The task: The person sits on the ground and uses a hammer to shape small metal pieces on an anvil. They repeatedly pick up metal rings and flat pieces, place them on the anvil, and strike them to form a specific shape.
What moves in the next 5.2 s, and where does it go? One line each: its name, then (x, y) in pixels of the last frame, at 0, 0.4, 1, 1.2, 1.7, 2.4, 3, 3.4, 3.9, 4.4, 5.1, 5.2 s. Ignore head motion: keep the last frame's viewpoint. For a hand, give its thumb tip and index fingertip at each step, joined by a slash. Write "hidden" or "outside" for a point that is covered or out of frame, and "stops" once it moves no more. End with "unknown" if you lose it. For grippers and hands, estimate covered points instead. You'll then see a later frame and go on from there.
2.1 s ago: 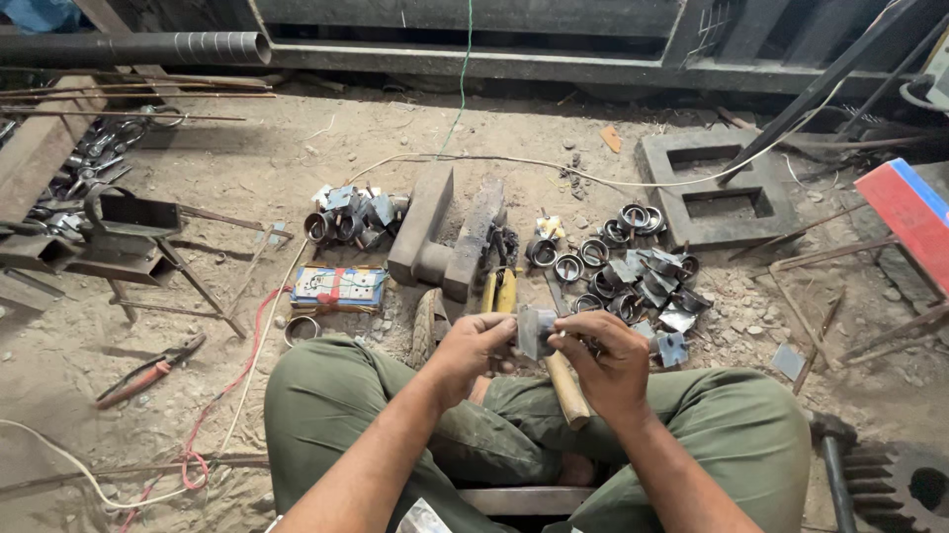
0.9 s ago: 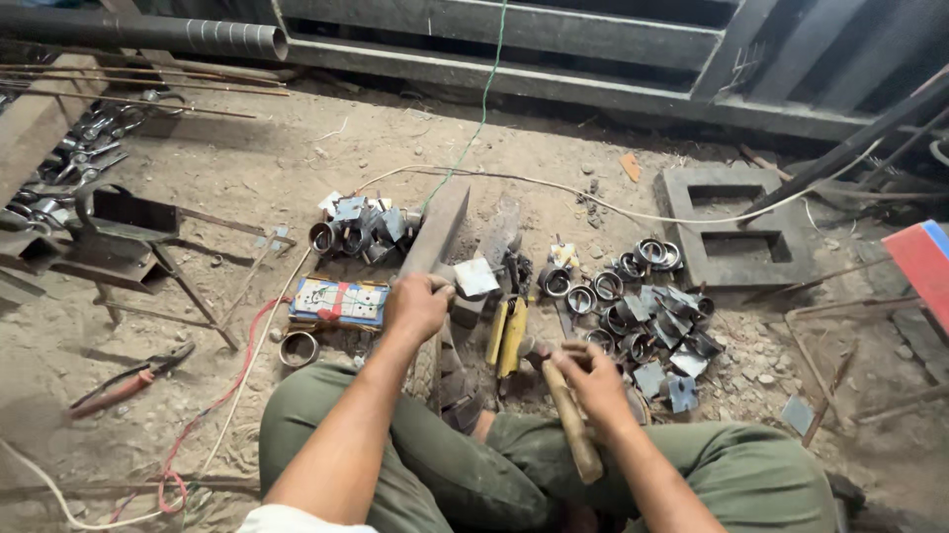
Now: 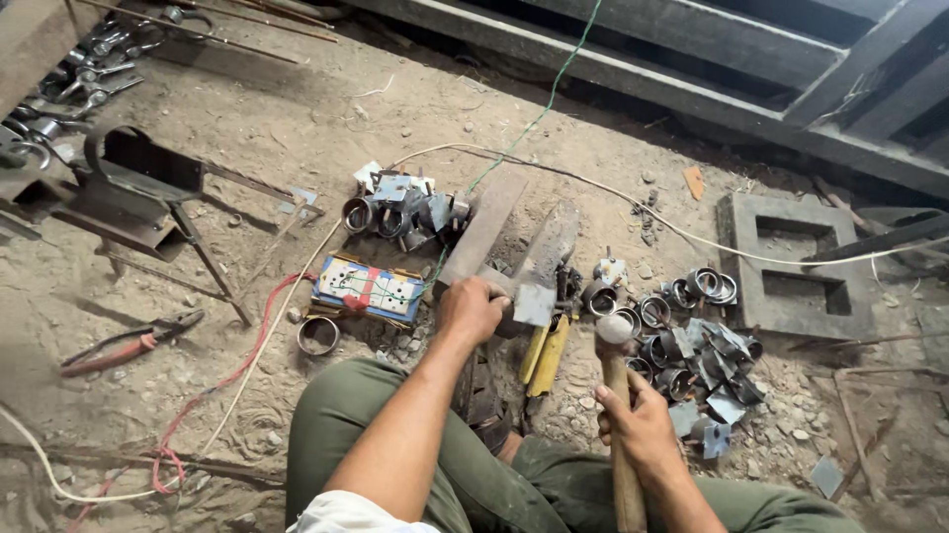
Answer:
wooden-handled hammer: (621, 422) (624, 428) (599, 392) (575, 378) (566, 365) (564, 338) (572, 337) (577, 341) (587, 336) (586, 339) (595, 362) (595, 368)
right hand: (597, 391)/(601, 375) (609, 393)/(609, 374) (587, 355)/(580, 370) (545, 329)/(552, 351) (536, 318)/(544, 340) (531, 299)/(544, 321) (539, 290)/(554, 312) (549, 292)/(560, 314) (557, 292)/(562, 312) (555, 295)/(562, 319) (566, 318)/(571, 338) (567, 317)/(573, 339)

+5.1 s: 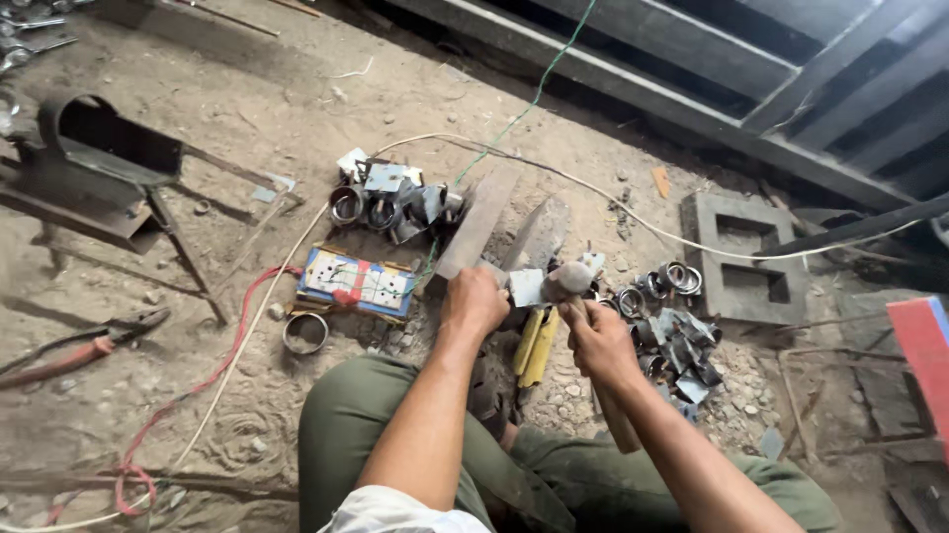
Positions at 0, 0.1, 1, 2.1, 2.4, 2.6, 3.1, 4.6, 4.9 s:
wooden-handled hammer: (596, 352) (596, 357) (585, 357) (590, 354) (590, 345) (577, 359) (574, 361) (609, 430) (609, 430)
metal ring with square plate and pin: (526, 289) (531, 287) (525, 285) (532, 286) (531, 287) (526, 286) (527, 282) (563, 304) (578, 336)
left hand: (500, 293)/(496, 288) (506, 294)/(494, 289) (507, 292)/(498, 283) (501, 293)/(498, 288) (504, 294)/(498, 288) (507, 294)/(499, 286) (504, 292)/(499, 286) (535, 305)/(533, 302) (551, 328)/(548, 326)
right hand: (566, 309)/(569, 328) (568, 308)/(571, 330) (558, 314)/(563, 330) (557, 307)/(561, 329) (558, 296)/(560, 316) (547, 310)/(555, 327) (546, 314)/(553, 329) (593, 369)/(599, 357) (613, 348)/(608, 333)

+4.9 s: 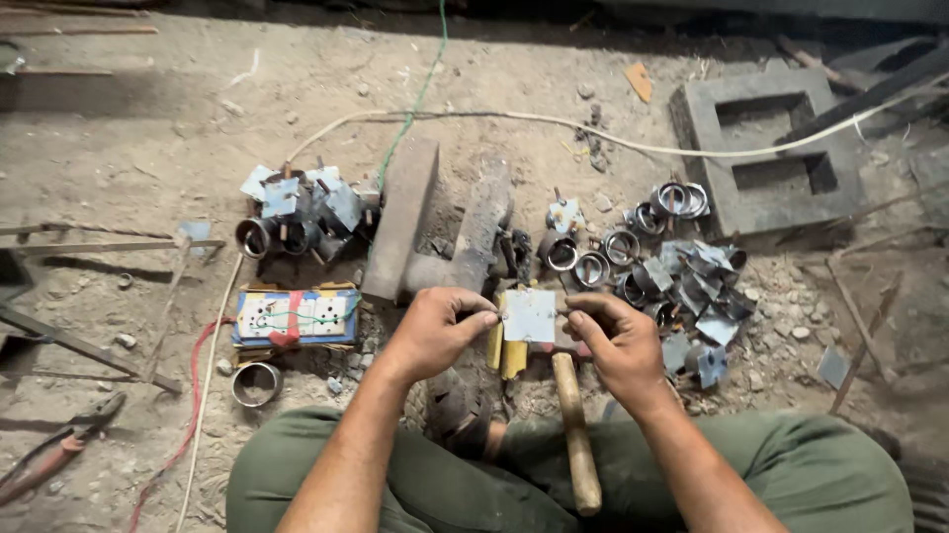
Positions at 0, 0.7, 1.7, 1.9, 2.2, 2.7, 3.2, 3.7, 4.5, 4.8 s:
wooden-handled hammer: (572, 415) (572, 415) (572, 415) (572, 415) (572, 415) (572, 415) (572, 415) (572, 415) (585, 379) (553, 322)
metal ring with square plate and pin: (529, 315) (531, 307) (529, 310) (530, 315) (527, 313) (528, 319) (526, 319) (462, 263) stops
left hand: (493, 317)/(495, 312) (494, 310)/(494, 304) (494, 314)/(494, 297) (493, 312)/(494, 298) (491, 312)/(492, 303) (491, 314)/(491, 309) (491, 317)/(492, 313) (433, 278)/(430, 271) stops
right hand: (572, 317)/(567, 299) (577, 310)/(569, 311) (570, 321)/(565, 311) (569, 322)/(565, 313) (573, 317)/(566, 311) (575, 317)/(571, 311) (575, 319)/(568, 314) (542, 351)/(558, 338) (570, 346)/(599, 285) (537, 270)/(527, 291)

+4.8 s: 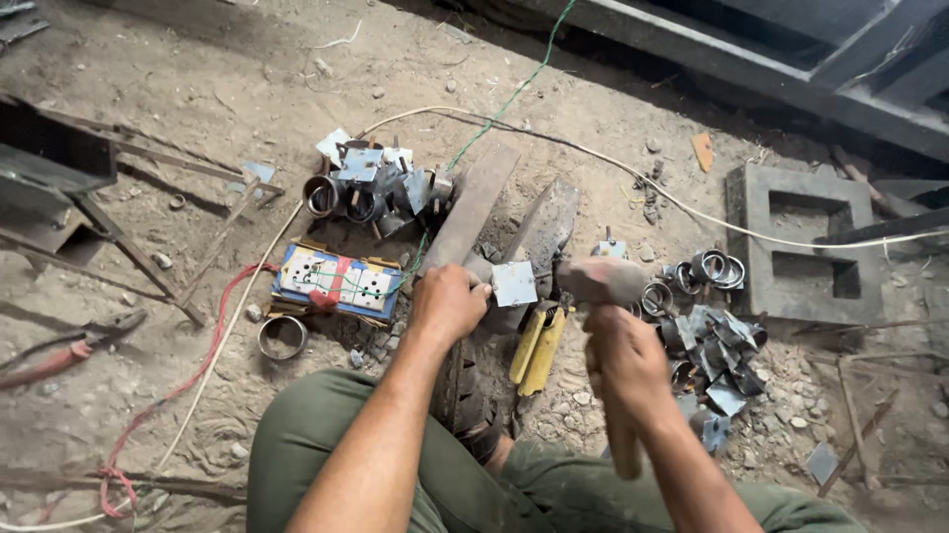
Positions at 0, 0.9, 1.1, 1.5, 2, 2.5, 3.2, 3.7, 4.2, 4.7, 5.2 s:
wooden-handled hammer: (614, 363) (580, 340) (582, 333) (621, 404) (599, 441) (593, 428) stops
metal ring with square plate and pin: (513, 284) (512, 281) (515, 278) (513, 279) (514, 280) (531, 275) (630, 407) (594, 399) (620, 416) stops
left hand: (487, 287)/(482, 286) (493, 286)/(482, 286) (493, 286)/(477, 288) (491, 285)/(483, 281) (489, 292)/(484, 282) (503, 283)/(501, 274) (580, 355)/(570, 359) (547, 375)/(544, 367) (587, 423)/(580, 411) (583, 413)/(576, 404) (588, 419)/(583, 401)
right hand: (608, 310)/(585, 326) (558, 287)/(560, 312) (558, 281)/(552, 302) (595, 352)/(596, 374) (580, 412)/(597, 403) (611, 408)/(610, 381) (705, 465)/(701, 452) (662, 442)/(655, 428) (659, 426)/(652, 412) stops

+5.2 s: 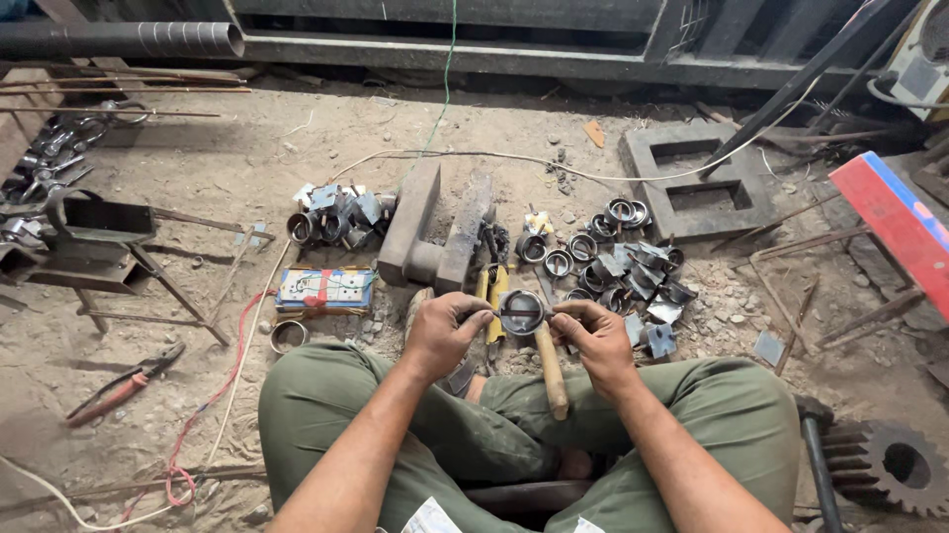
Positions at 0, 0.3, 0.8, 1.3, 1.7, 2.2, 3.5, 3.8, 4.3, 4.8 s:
left hand: (490, 316)/(487, 307) (490, 316)/(487, 308) (490, 317)/(487, 308) (490, 319)/(488, 307) (488, 321)/(488, 308) (490, 313)/(486, 311) (491, 318)/(487, 310) (491, 318)/(487, 309) (489, 311)/(484, 315) (495, 331)/(490, 327)

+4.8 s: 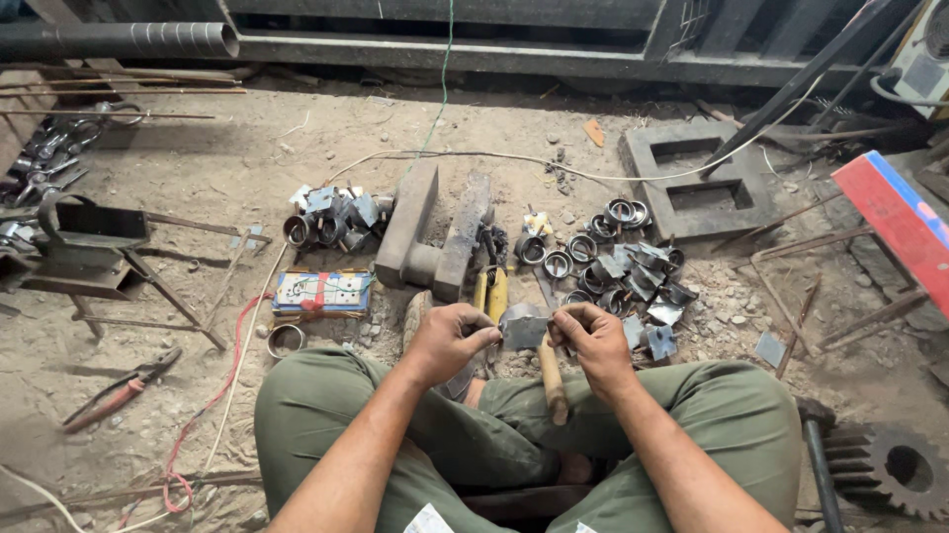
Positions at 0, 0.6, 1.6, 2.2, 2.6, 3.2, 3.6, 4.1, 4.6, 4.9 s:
metal ring with square plate and pin: (523, 326) (464, 286) (356, 254) (367, 254) stops
metal ring with square plate and pin: hidden hidden hidden hidden (596, 336) (591, 324) (571, 302) (531, 329) stops
left hand: (496, 334)/(490, 329) (438, 283)/(442, 302) (354, 250)/(359, 268) (371, 238)/(368, 233) (399, 240)/(396, 232) (434, 265)/(433, 256) (535, 326)/(521, 273) (500, 329)/(505, 324) (503, 326)/(508, 326) (498, 322)/(496, 340)
right hand: (559, 315)/(553, 317) (559, 312)/(551, 309) (559, 318)/(551, 319) (575, 313)/(574, 309) (606, 338)/(605, 319) (607, 318)/(605, 318) (587, 300)/(594, 294) (570, 323)/(574, 308) (578, 336)/(574, 318) (567, 327)/(559, 332)

